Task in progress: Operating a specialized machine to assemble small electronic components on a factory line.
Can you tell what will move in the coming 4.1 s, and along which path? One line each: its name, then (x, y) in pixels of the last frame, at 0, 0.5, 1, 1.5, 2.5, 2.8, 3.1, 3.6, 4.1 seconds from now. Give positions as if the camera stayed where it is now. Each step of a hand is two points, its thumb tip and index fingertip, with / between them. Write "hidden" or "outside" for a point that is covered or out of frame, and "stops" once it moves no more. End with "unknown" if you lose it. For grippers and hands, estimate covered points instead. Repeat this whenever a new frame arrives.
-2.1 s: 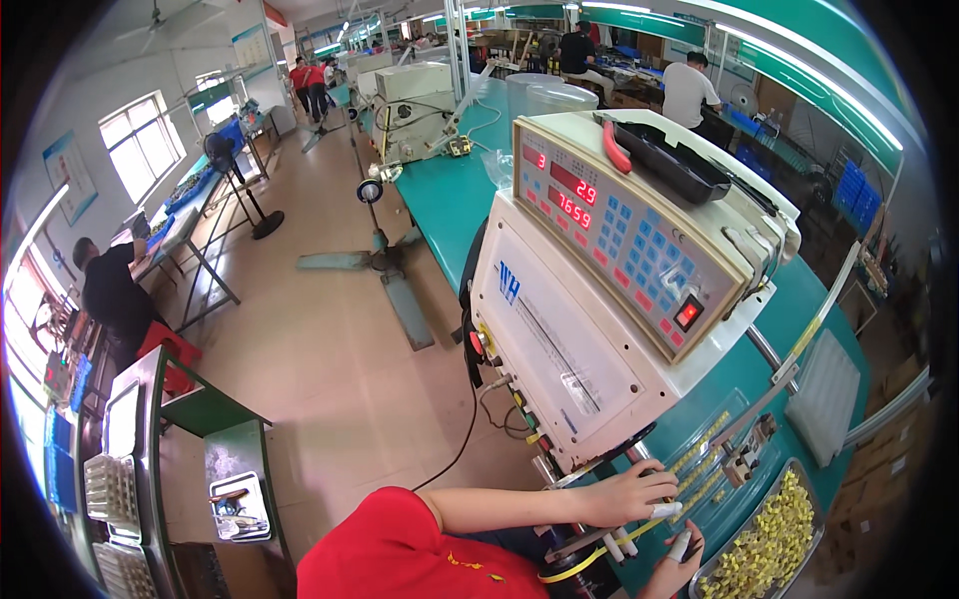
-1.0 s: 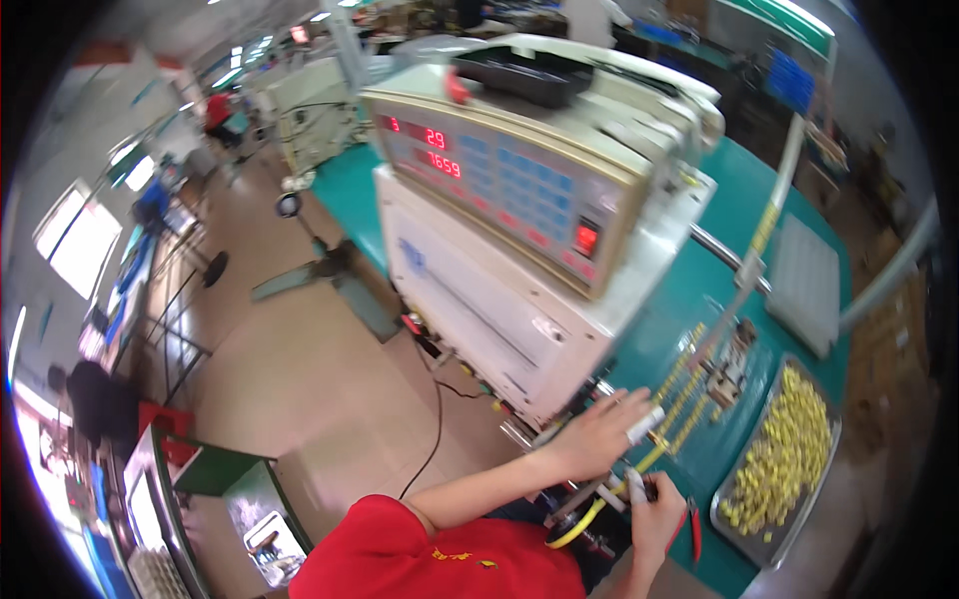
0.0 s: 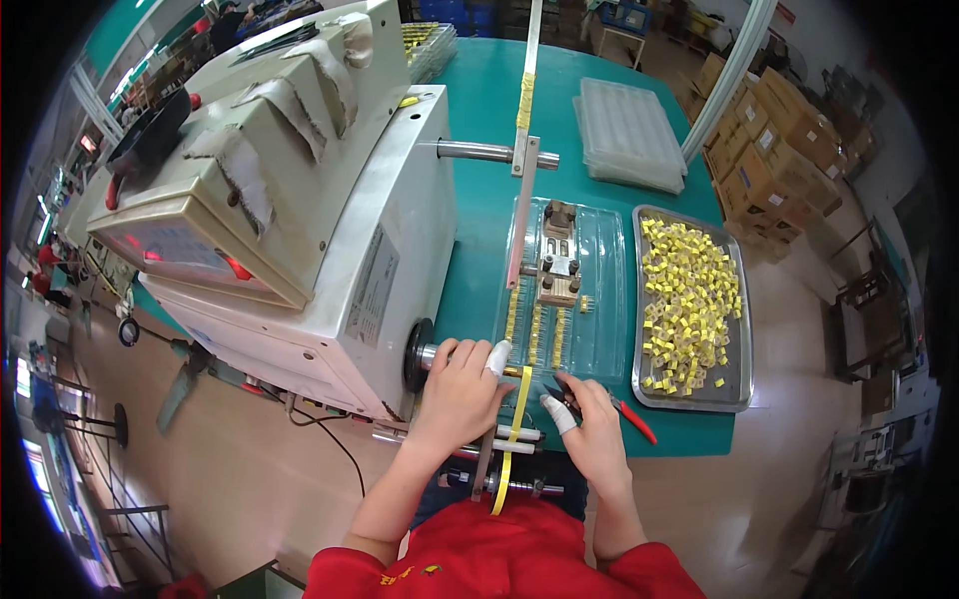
small black snips: (563, 398) (548, 383) (552, 380) (556, 370) (702, 385) (624, 355) (577, 304) (574, 367) (560, 370)
small yellow bobbin: (527, 371) (527, 371) (527, 371) (522, 370) (705, 369) hidden hidden hidden hidden
small yellow bobbin: hidden hidden hidden hidden hidden hidden hidden (550, 365) (526, 373)
right hand: (551, 405)/(561, 377) (553, 396)/(557, 376) (557, 392)/(557, 379) (516, 376)/(518, 365) (692, 376)/(708, 367) (624, 358)/(628, 344) (592, 319)/(585, 301) (541, 378)/(547, 360) (521, 383)/(520, 365)

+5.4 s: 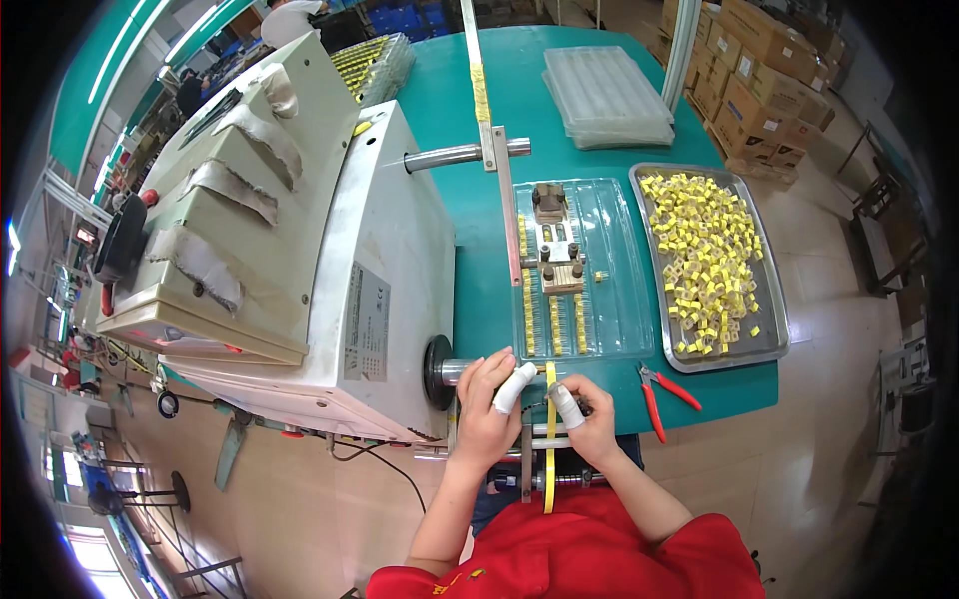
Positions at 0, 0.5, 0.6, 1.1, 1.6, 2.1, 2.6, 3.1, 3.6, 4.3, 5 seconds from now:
small black snips: (581, 404) (581, 404) (580, 400) (580, 403) (580, 402) (578, 405) (575, 404) (581, 403) (588, 395) (586, 395) (574, 370)
left hand: (516, 387)/(528, 369) (518, 387)/(545, 359) (517, 381)/(542, 355) (531, 383)/(541, 364) (521, 388)/(543, 367) (515, 395)/(546, 365) (520, 389)/(519, 354) (525, 389)/(524, 352) (518, 381)/(518, 356) (514, 364)/(514, 341) (542, 393)/(524, 346)
right hand: (552, 392)/(552, 395) (554, 393)/(557, 387) (554, 392)/(560, 386) (553, 401)/(562, 392) (556, 401)/(560, 391) (562, 404)/(568, 394) (566, 408)/(567, 398) (554, 404)/(568, 395) (551, 403)/(557, 405) (562, 395)/(562, 374) (584, 383)/(577, 354)

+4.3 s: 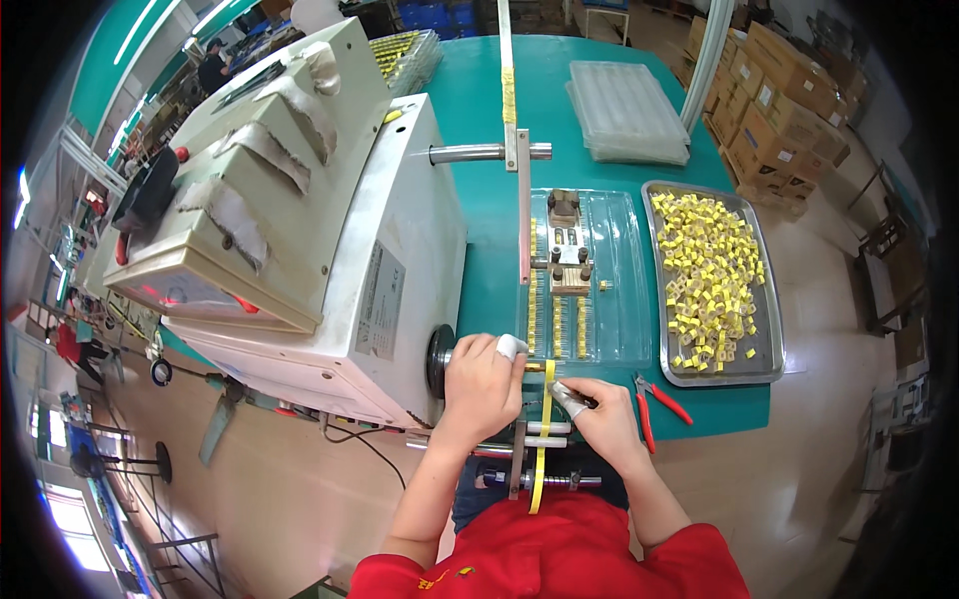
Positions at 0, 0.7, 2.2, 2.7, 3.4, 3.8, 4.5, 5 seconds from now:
small black snips: (583, 398) (573, 373) (716, 358) (598, 288) (594, 365) (598, 398) (579, 408) (579, 405)
small yellow bobbin: (550, 365) (550, 365) (719, 336) hidden hidden hidden hidden hidden
left hand: (516, 361)/(518, 339) (540, 392)/(528, 344) (540, 401)/(520, 340) (539, 400)/(527, 342) (545, 410)/(531, 350) (539, 393)/(532, 347) (516, 383)/(529, 367) (521, 387)/(548, 361)
right hand: (559, 396)/(561, 376) (581, 386)/(578, 357) (707, 348)/(724, 329) (611, 300)/(607, 283) (547, 378)/(548, 367) (561, 398)/(561, 392) (553, 389)/(551, 394) (552, 391)/(552, 391)

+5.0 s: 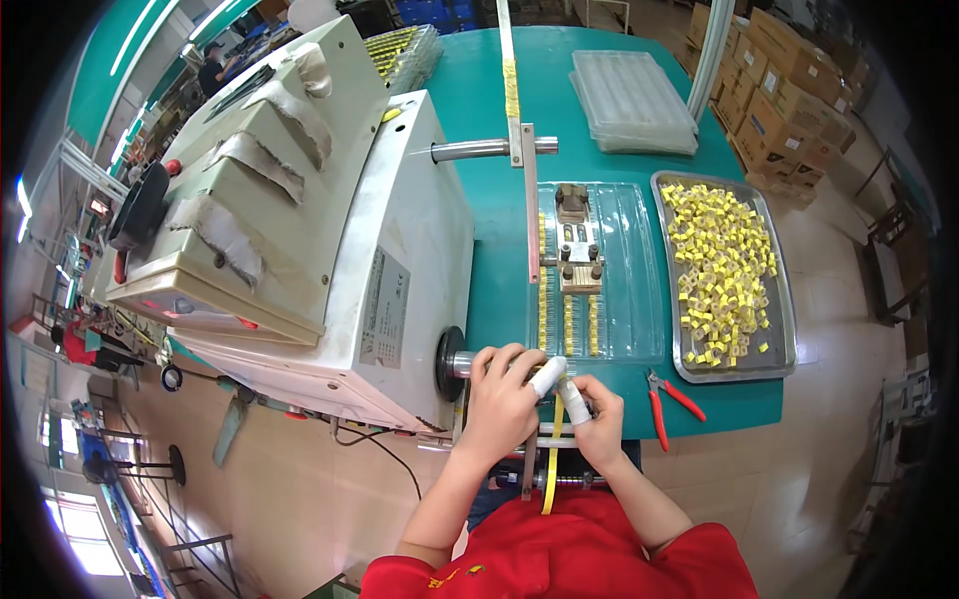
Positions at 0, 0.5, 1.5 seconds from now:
right hand: (561, 391)/(561, 391) (568, 398)/(570, 380) (581, 395)/(579, 380)

